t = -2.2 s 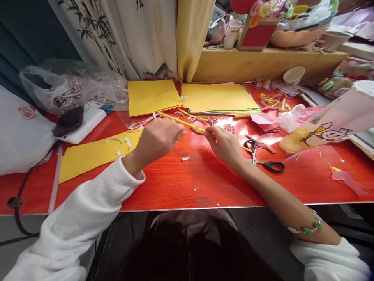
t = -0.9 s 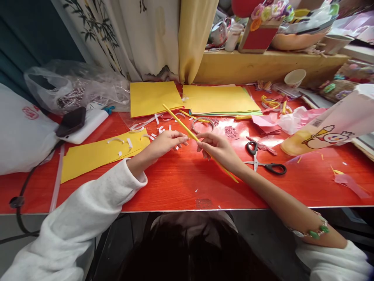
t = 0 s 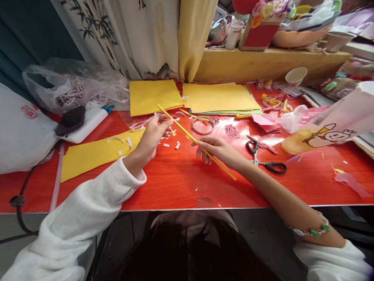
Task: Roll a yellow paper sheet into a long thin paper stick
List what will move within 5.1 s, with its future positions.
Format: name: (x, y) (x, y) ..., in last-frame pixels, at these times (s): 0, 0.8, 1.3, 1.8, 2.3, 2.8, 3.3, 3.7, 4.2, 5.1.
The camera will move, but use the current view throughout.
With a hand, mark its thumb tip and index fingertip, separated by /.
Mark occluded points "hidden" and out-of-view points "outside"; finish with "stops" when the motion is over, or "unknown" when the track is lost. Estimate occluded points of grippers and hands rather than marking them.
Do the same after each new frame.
long yellow paper stick: (198, 143) (200, 146) (226, 124) (212, 126) (211, 127) (215, 126) (212, 128) (208, 130) stops
tape roll with yellow strip: (202, 126) (202, 126) (202, 126) (208, 131) (207, 130) (213, 130) (214, 132) (213, 132) (217, 129) (218, 130)
left hand: (174, 121)/(173, 119) (183, 121)/(181, 137) (195, 131)/(196, 126) (203, 133)/(208, 130) (205, 133)/(201, 134) (203, 130)/(203, 130) (198, 128)/(205, 121) (196, 127)/(195, 124) (198, 126)/(200, 124) (197, 127)/(195, 123)
right hand: (197, 143)/(193, 148) (198, 143)/(194, 148) (218, 126)/(216, 126) (206, 135)/(207, 141) (208, 132)/(212, 142) (214, 127)/(211, 129) (212, 130)/(209, 122) (211, 132)/(205, 126) (208, 134)/(204, 128) (209, 135)/(203, 126)

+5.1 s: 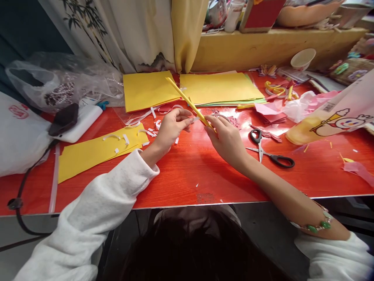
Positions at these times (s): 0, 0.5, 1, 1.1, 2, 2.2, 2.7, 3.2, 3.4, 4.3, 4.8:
long yellow paper stick: (208, 126) (207, 126) (206, 126) (206, 127) (205, 127) (205, 127) (205, 126) (205, 126) (205, 126) (201, 126) (186, 130)
left hand: (195, 120)/(193, 116) (193, 120)/(192, 117) (193, 121)/(193, 117) (194, 121)/(192, 116) (196, 122)/(198, 123) (196, 122)/(198, 122) (193, 126)/(197, 119) (193, 129)/(196, 122) (193, 129)/(197, 120) (201, 127)/(207, 125) (191, 120)/(195, 127)
right hand: (209, 128)/(202, 119) (208, 128)/(202, 119) (207, 129)/(202, 121) (207, 129)/(202, 121) (206, 131)/(199, 123) (206, 131)/(199, 123) (208, 128)/(201, 123) (208, 129)/(201, 123) (209, 128)/(202, 122) (203, 127)/(199, 134) (270, 111)/(267, 106)

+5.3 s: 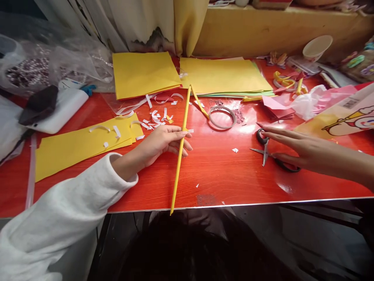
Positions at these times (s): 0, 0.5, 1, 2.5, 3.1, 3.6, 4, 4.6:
long yellow paper stick: (181, 148) (181, 148) (181, 148) (183, 148) (182, 156) stops
black-handled scissors: (270, 152) (268, 155) (261, 154) hidden hidden hidden (234, 116) (249, 126)
folded pink paper piece: (269, 128) hidden hidden hidden (218, 136) (201, 139) (203, 134) (205, 130)
folded pink paper piece: hidden hidden hidden hidden (219, 150) (208, 159) (215, 138) (212, 135)
left hand: (189, 135)/(192, 139) (186, 133)/(189, 138) (188, 131)/(188, 137) (192, 135)/(193, 140) (201, 134)/(200, 127) (201, 134)/(199, 139) (198, 143)/(207, 133) (187, 120)/(194, 132)
right hand: (271, 153)/(260, 132) (277, 164)/(263, 144) (273, 165)/(260, 149) unknown

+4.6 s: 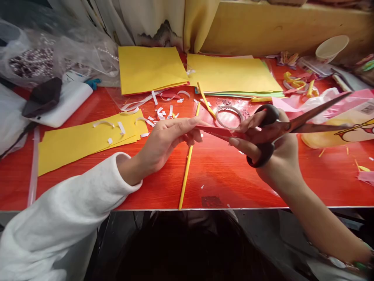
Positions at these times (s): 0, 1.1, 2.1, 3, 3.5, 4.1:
black-handled scissors: (283, 129) (277, 128) (244, 147) (253, 142) (299, 146) (318, 168)
folded pink paper piece: (215, 130) (208, 130) (213, 150) (204, 145) (235, 141) (264, 138)
folded pink paper piece: (221, 136) (217, 138) (224, 151) (216, 152) (256, 152) (291, 160)
left hand: (198, 119)/(204, 132) (187, 112)/(204, 130) (208, 152)/(210, 149) (207, 136)/(202, 142) (206, 134)/(212, 122) (262, 132)/(262, 139)
right hand: (231, 142)/(253, 128) (227, 145)/(245, 136) (220, 157)/(231, 146) (219, 154)/(233, 147) (265, 156)/(280, 147) (294, 170)/(302, 165)

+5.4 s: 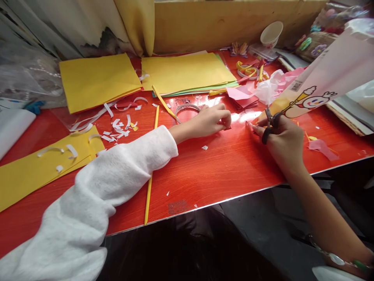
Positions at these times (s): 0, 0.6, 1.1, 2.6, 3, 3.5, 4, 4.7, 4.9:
black-handled scissors: (271, 123) (270, 124) hidden (286, 116) stops
folded pink paper piece: (226, 126) (224, 127) (224, 127) (221, 123) (220, 127) (220, 132) (211, 133) (214, 136) (214, 136)
folded pink paper piece: (252, 126) (255, 126) (245, 146) stops
left hand: (224, 126)/(227, 129) (224, 126)/(230, 127) (222, 121)/(230, 127) (228, 118)/(232, 119) (227, 122)/(227, 122) (231, 127)/(223, 127) (214, 118)/(225, 126) (232, 122)/(224, 124) (237, 109)/(228, 115)

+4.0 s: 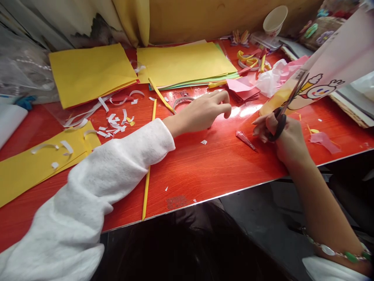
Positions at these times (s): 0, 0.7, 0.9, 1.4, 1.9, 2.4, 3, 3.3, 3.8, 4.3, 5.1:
long yellow paper stick: (150, 159) (150, 159) (150, 159) (150, 159) (143, 156) (138, 159) (143, 168) (137, 179) stops
black-handled scissors: (285, 107) (285, 108) (286, 108) (300, 110) (206, 88) (166, 112) (165, 113) (174, 106) (130, 144) (154, 132) (171, 116)
left hand: (213, 112)/(225, 119) (232, 115)/(224, 117) (237, 101)/(227, 108) (162, 121)/(145, 125) (151, 138)/(148, 136) (153, 133)/(153, 133) (127, 120)/(126, 115) (144, 128)/(144, 115) (118, 125)/(130, 146) (133, 119)/(145, 125) (151, 148)/(145, 151)
right hand: (268, 115)/(256, 124) (265, 116)/(255, 125) (267, 117)/(256, 125) (306, 117)/(264, 132) (192, 94)/(186, 120) (151, 116)/(159, 124) (148, 118)/(157, 129) (164, 112)/(157, 128) (144, 154)/(146, 151) (144, 152)/(150, 144) (158, 115)/(162, 135)

